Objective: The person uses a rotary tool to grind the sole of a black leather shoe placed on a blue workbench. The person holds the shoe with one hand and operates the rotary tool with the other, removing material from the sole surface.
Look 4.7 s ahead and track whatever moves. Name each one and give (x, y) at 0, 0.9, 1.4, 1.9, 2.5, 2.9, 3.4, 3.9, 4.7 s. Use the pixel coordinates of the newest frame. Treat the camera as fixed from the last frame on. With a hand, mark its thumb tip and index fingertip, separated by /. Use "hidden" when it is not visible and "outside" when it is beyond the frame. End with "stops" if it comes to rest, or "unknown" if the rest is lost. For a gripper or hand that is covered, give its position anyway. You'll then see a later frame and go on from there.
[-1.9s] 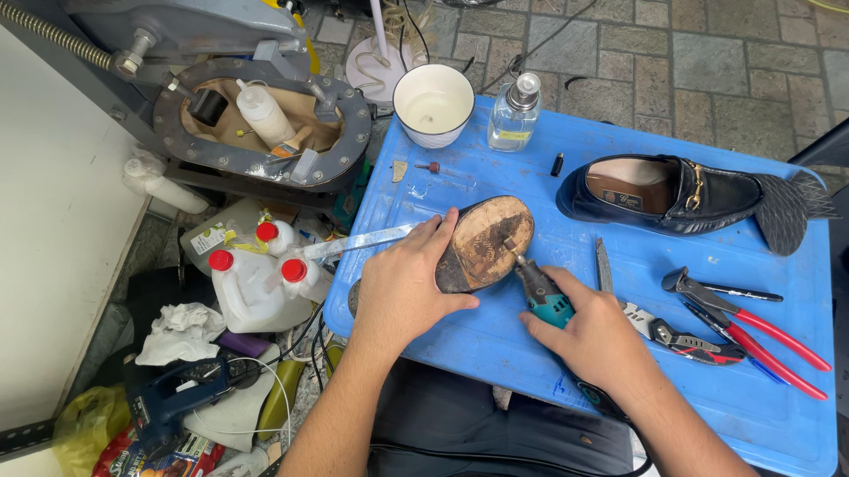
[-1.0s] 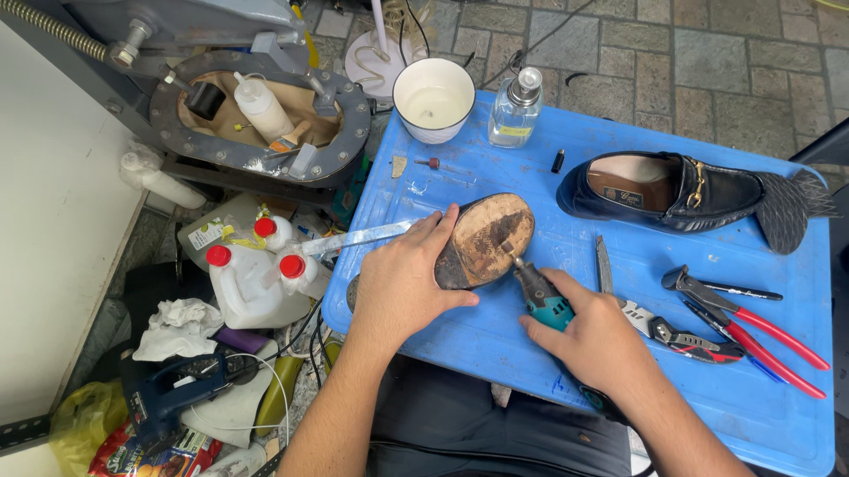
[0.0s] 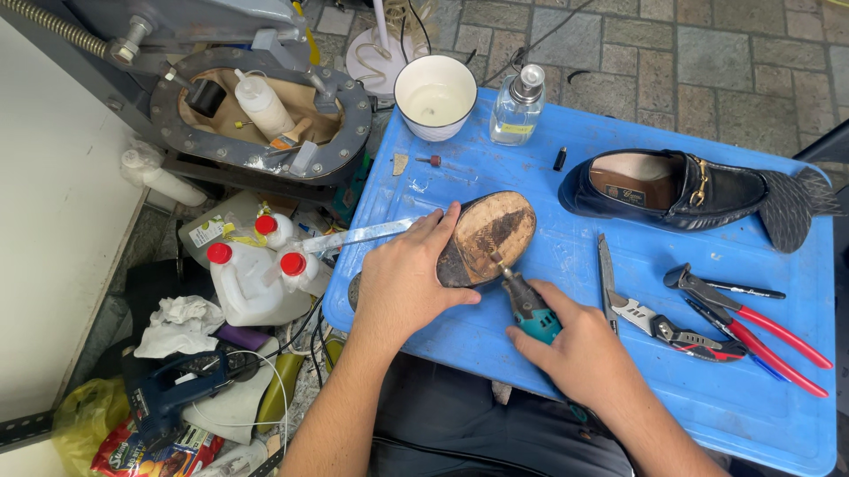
teal and black rotary tool: (540, 322) (538, 323) (538, 324) (555, 326) (545, 328) (535, 338) (543, 335) (541, 333) (526, 333)
right hand: (513, 335)/(525, 280) (509, 336)/(528, 284) (508, 337)/(530, 287) (522, 335)/(544, 286) (514, 340)/(535, 289) (504, 344)/(525, 290) (512, 344)/(534, 292) (511, 346)/(532, 298) (497, 345)/(514, 290)

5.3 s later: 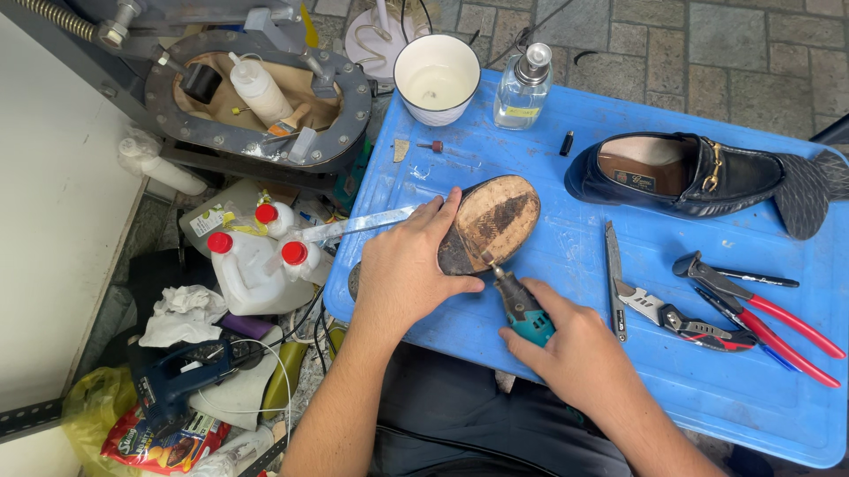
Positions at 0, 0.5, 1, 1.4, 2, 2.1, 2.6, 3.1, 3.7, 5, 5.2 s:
teal and black rotary tool: (532, 325) (536, 324) (532, 317) (525, 324) (538, 309) (534, 311) (546, 306) (563, 305) (577, 301) (574, 307) (557, 317)
left hand: (482, 296)/(456, 184) (480, 297)/(454, 186) (481, 295)/(457, 183) (480, 294)/(455, 186) (480, 296)/(456, 186) (479, 296)/(457, 187) (479, 297)/(457, 187) (473, 303)/(466, 193) (474, 309)/(471, 198) stops
right hand: (502, 337)/(521, 283) (505, 336)/(525, 282) (503, 332)/(522, 277) (495, 337)/(509, 279) (506, 323)/(528, 269) (505, 321)/(524, 266) (513, 318)/(535, 267) (532, 318)/(550, 266) (542, 313)/(565, 273) (542, 320)/(565, 272) (526, 328)/(549, 279)

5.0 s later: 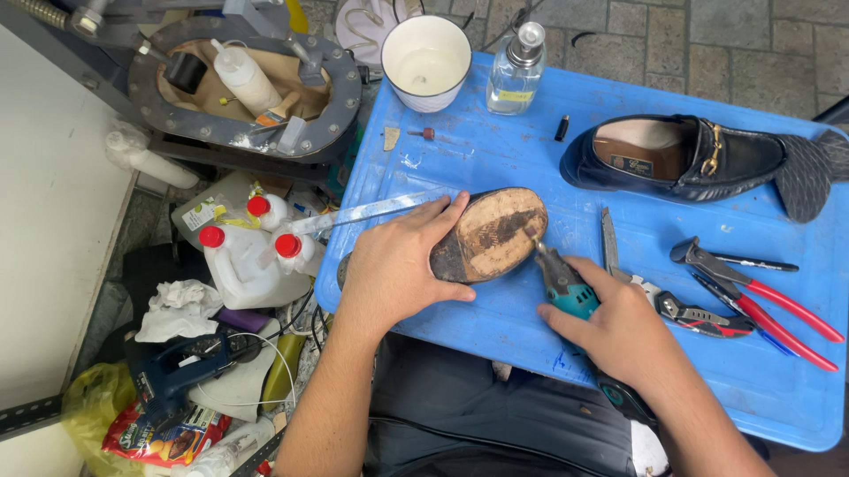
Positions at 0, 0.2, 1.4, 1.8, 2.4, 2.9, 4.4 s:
teal and black rotary tool: (573, 299) (556, 310) (551, 312) (548, 320) (545, 340) (547, 339) (559, 328)
left hand: (468, 305)/(464, 192) (470, 305)/(466, 191) (470, 303)/(464, 191) (470, 304)/(463, 190) (470, 304)/(463, 189) (470, 306)/(462, 192) (478, 290)/(450, 186)
right hand: (541, 313)/(564, 264) (525, 322)/(547, 271) (521, 321)/(539, 269) (517, 330)/(538, 278) (515, 348)/(534, 286) (516, 354)/(535, 296) (527, 337)/(550, 285)

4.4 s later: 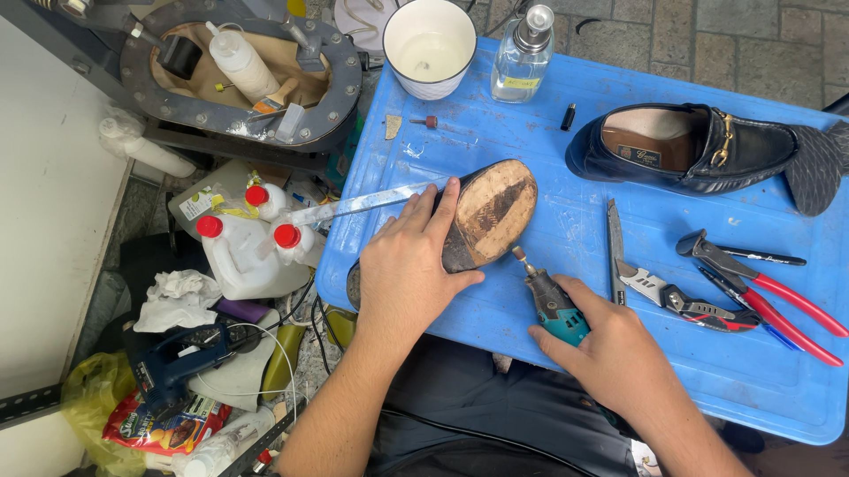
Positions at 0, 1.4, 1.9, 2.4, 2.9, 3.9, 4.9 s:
black leather shoe with worn tan sole: (470, 227) (466, 223) (467, 223) (469, 223) (470, 223) (466, 224) (479, 247)
teal and black rotary tool: (564, 323) (536, 325) (532, 325) (530, 320) (527, 313) (538, 321) (622, 312)
left hand: (481, 284)/(454, 177) (483, 279)/(447, 178) (483, 278)/(448, 176) (483, 282)/(448, 175) (481, 281)/(448, 176) (479, 285)/(448, 175) (471, 300)/(494, 194)
right hand: (531, 332)/(555, 279) (508, 336)/(532, 280) (503, 336)/(525, 280) (498, 329)/(521, 275) (498, 325)/(518, 269) (506, 334)/(526, 278) (588, 329)/(602, 272)

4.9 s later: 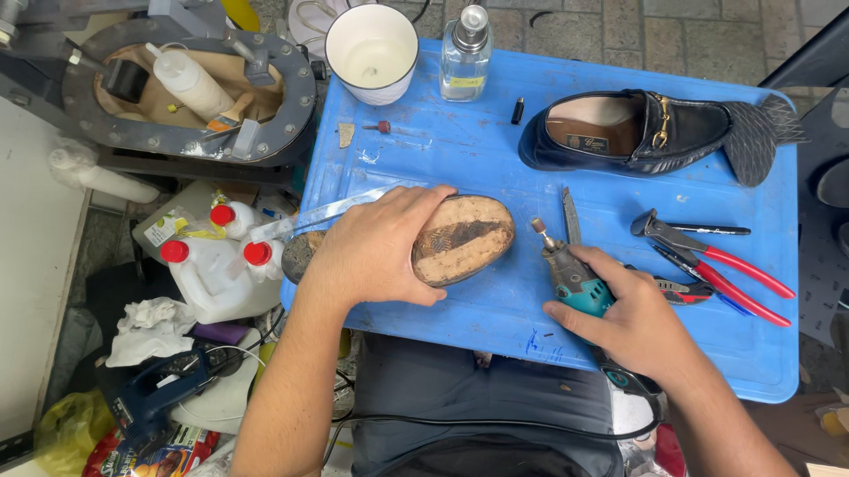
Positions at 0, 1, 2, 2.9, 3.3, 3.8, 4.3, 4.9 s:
teal and black rotary tool: (585, 294) (564, 299) (572, 302) (573, 317) (563, 324) (558, 321) (550, 315) (545, 318)
right hand: (553, 315)/(565, 257) (529, 319)/(546, 262) (536, 324)/(551, 270) (535, 335)/(547, 277) (525, 344)/(541, 284) (523, 337)/(535, 281) (519, 335)/(539, 290) (510, 330)/(528, 276)

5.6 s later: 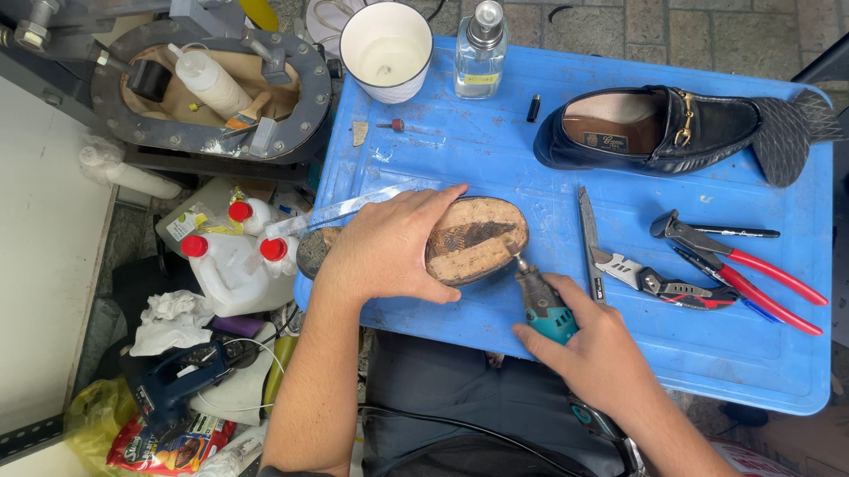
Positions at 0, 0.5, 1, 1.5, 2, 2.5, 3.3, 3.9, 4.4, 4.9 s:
teal and black rotary tool: (552, 321) (550, 319) (546, 327) (574, 311) (567, 318) (562, 319) (576, 297) (555, 309) stops
left hand: (451, 299)/(461, 184) (451, 297)/(459, 180) (454, 297)/(462, 180) (454, 298)/(464, 181) (452, 296)/(464, 180) (455, 295)/(466, 178) (467, 287)/(457, 170) stops
right hand: (516, 330)/(536, 280) (516, 333)/(538, 282) (513, 339)/(529, 281) (539, 325)/(556, 271) (533, 330)/(550, 276) (529, 333)/(551, 281) (545, 315)/(558, 257) (524, 329)/(541, 271) (528, 317)/(550, 259) (527, 321)/(544, 264)

